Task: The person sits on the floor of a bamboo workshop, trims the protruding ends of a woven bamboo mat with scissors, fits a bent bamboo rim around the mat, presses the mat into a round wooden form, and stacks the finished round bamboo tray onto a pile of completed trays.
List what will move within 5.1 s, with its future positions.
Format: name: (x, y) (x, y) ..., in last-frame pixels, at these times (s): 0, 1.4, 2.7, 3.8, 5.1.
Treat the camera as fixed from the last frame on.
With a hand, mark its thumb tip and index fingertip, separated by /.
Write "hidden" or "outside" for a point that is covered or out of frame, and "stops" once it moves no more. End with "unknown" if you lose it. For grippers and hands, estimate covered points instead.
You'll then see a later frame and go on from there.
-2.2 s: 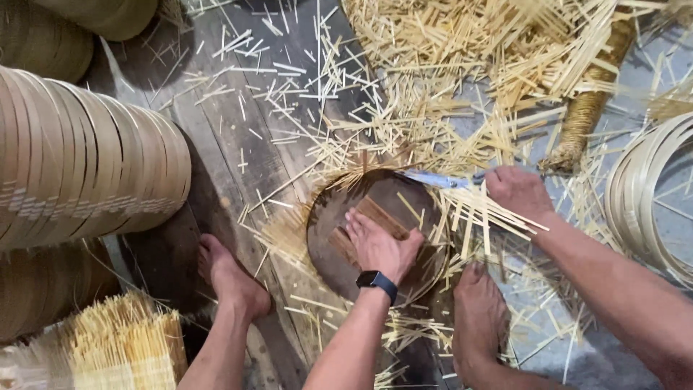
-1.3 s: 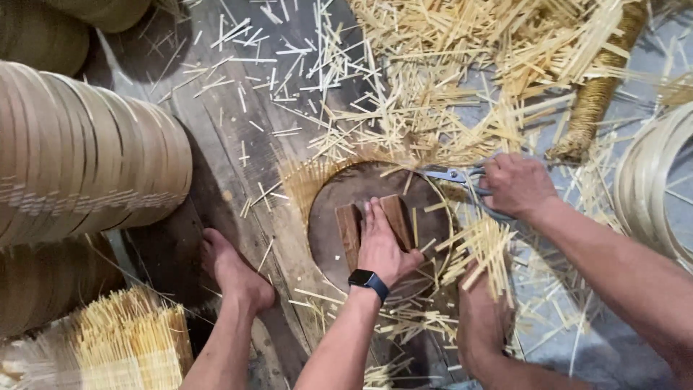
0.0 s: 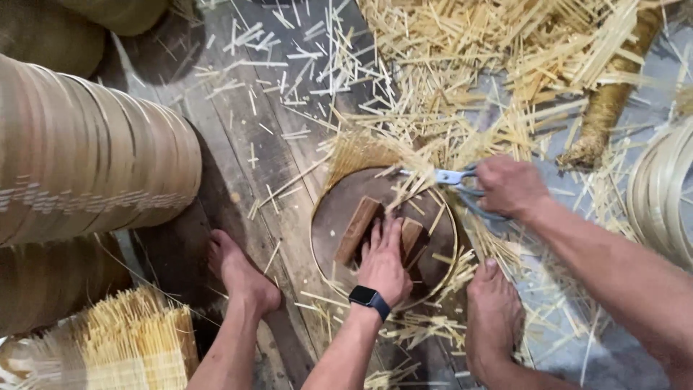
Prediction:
grey-handled metal scissors: (460, 181) (459, 184) (441, 174) hidden (503, 173)
dark round wooden form: (383, 236) (385, 241) (387, 255) (380, 244) (393, 243)
round woven bamboo tray: (383, 236) (384, 240) (386, 254) (383, 241) (395, 239)
left hand: (402, 270)/(393, 216) (394, 222)/(382, 203) (427, 272)/(417, 239) (387, 225)/(366, 205) (378, 172)/(368, 174)
right hand: (481, 183)/(490, 177) (482, 188)/(494, 184) (471, 184)/(489, 185) (555, 199)/(563, 191) (471, 215)/(469, 217)

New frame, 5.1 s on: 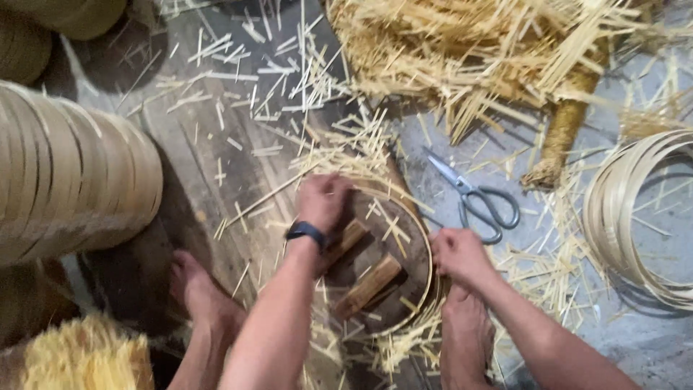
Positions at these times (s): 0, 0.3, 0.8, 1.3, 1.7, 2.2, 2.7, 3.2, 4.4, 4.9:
dark round wooden form: (363, 258) (363, 258) (358, 256) (359, 234) (361, 238) (337, 265) (456, 296) (284, 286) stops
round woven bamboo tray: (363, 258) (362, 261) (356, 259) (358, 236) (362, 236) (328, 216) (293, 200) (338, 233) outside outside
left hand: (346, 190)/(337, 191) (292, 234)/(291, 231) (291, 286)/(287, 283) (344, 296)/(335, 298) (345, 300)/(337, 305) (288, 328)/(281, 271) (203, 242)/(225, 239) (241, 212)/(253, 214) (154, 270)/(161, 270) (128, 294)/(150, 287)
right hand: (437, 234)/(436, 236) (473, 227)/(487, 210) (420, 283)/(427, 277) (426, 250)/(432, 249) (409, 257)/(423, 225) (339, 266)/(344, 238) (449, 265)/(436, 246) (454, 272)/(441, 264) (444, 296)/(440, 288) (446, 286)/(443, 281)

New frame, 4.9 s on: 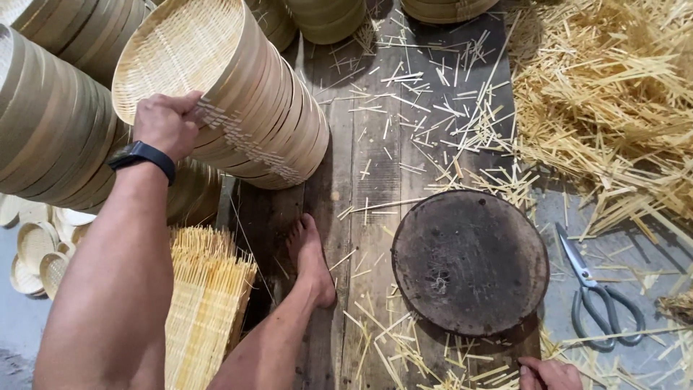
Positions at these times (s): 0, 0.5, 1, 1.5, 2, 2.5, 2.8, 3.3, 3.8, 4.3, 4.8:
square woven bamboo mat: (189, 320) (189, 320) (154, 334) (152, 277) (463, 266) (467, 268) (469, 266) (474, 265) (467, 274) stops
bent bamboo rim hoop: hidden hidden hidden hidden hidden hidden hidden outside outside (542, 291) (517, 239)
left hand: (304, 218)/(298, 225) (298, 219)/(292, 231) (308, 218)/(301, 221) (301, 219)/(300, 219) (462, 360)/(478, 345) (444, 331)/(464, 276) (450, 341)/(483, 291) (455, 355)/(485, 293) (523, 283)/(534, 280) (406, 241)/(424, 258) (391, 244)/(414, 259)
right hand: (524, 368)/(524, 361) (521, 364)/(522, 359) (525, 314)/(519, 317) (497, 329)/(497, 343) (541, 296)/(529, 291) (536, 296)/(539, 288) (538, 298)/(539, 292) outside outside outside/(690, 285) outside/(640, 247)

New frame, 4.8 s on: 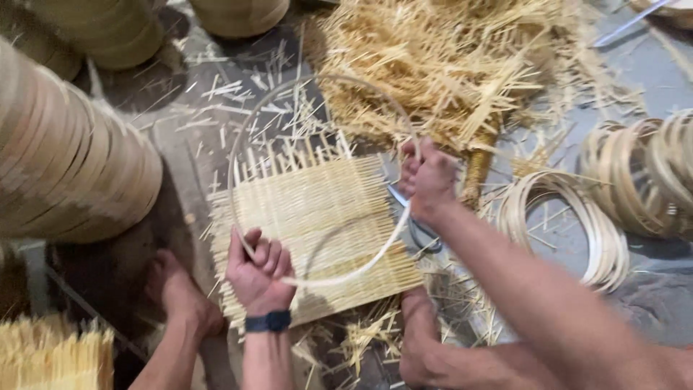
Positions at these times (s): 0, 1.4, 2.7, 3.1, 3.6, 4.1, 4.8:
square woven bamboo mat: (314, 236) (314, 236) (314, 236) (318, 205) (329, 207) (333, 201) (337, 212)
bent bamboo rim hoop: (325, 181) (314, 236) (315, 244) (324, 223) (331, 223) (335, 215) (335, 222)
left hand: (228, 232)/(253, 235) (247, 254)/(242, 249) (252, 264)/(248, 260) (284, 189)/(270, 176) (306, 167)/(305, 161) (312, 163)/(312, 166) (303, 169)/(295, 185)
right hand: (422, 140)/(399, 155) (370, 208)/(369, 197) (376, 207)/(377, 200) (325, 281)/(312, 241) (314, 276)/(309, 260) (326, 165)/(328, 165) (344, 160)/(348, 183)

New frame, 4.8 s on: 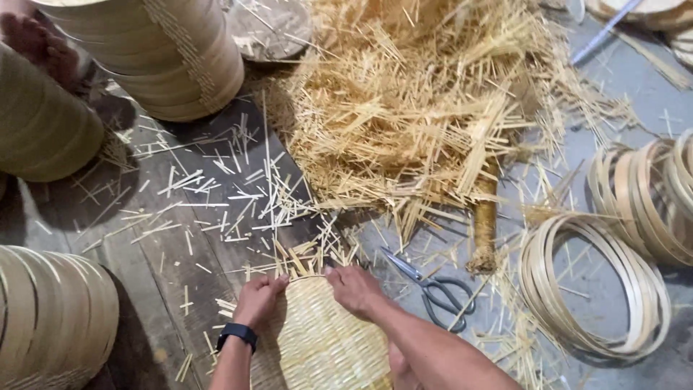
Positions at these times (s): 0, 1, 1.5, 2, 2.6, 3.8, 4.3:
grey-handled metal scissors: (427, 285) (427, 285) (427, 285) (427, 285) (427, 285) (411, 326) (386, 303)
dark round wooden form: hidden hidden hidden outside (332, 366) (308, 369) (307, 364)
square woven bamboo mat: (330, 330) (319, 357) (318, 368) outside (332, 370) (312, 367) (309, 363)
bent bamboo rim hoop: (330, 338) (320, 357) (318, 370) outside (333, 370) (308, 369) (307, 364)
left hand: (284, 274)/(277, 295) (232, 339)/(237, 346) (231, 368)/(236, 374) outside (237, 378)/(235, 375) (350, 335)/(284, 345) (350, 354)/(286, 341)
right hand: (327, 267)/(337, 288) (388, 353)/(388, 332) (372, 341)/(376, 330) (417, 290)/(390, 292) (403, 316)/(391, 323) (411, 347)/(422, 329) (393, 317)/(398, 299)

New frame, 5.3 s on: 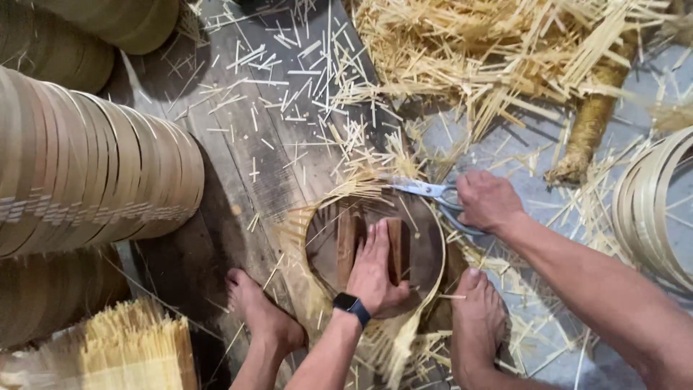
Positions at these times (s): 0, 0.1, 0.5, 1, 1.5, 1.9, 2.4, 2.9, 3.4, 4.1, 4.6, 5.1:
grey-handled metal scissors: (444, 194) (454, 198) (463, 194) (453, 195) (446, 197) (424, 197) (427, 189) (431, 194) (436, 192) (440, 200) (435, 199) (426, 208)
dark round wooden form: (374, 251) (373, 255) (374, 254) (370, 255) (378, 252) (378, 256) (384, 256) (383, 258) (382, 257) (380, 262) (377, 260) (381, 271)
square woven bamboo mat: (371, 253) (371, 256) (371, 254) (368, 255) (376, 252) (376, 256) (383, 256) (382, 258) (382, 257) (380, 262) (377, 260) (381, 271)
bent bamboo rim hoop: (374, 253) (373, 256) (374, 254) (370, 255) (378, 252) (378, 256) (384, 256) (383, 258) (382, 257) (380, 262) (377, 260) (381, 271)
left hand: (404, 288)/(376, 224) (399, 289)/(376, 223) (399, 285)/(379, 227) (394, 232)/(350, 213) (396, 232)/(384, 216) (411, 247)/(398, 226) (413, 234)/(345, 221) (418, 266)/(369, 213) (407, 288)/(394, 220) (413, 256)/(356, 219) (412, 266)/(382, 227) (409, 264)/(395, 242)
right hand: (466, 208)/(471, 193) (474, 209)/(478, 197) (459, 211)/(485, 183) (472, 199)/(474, 190) (464, 204)/(476, 193) (458, 181)/(453, 194) (477, 167)/(461, 180) (473, 202)/(471, 183) (469, 211)/(474, 197) (474, 198)/(474, 194) (476, 209)/(466, 193) (453, 214)/(449, 187)

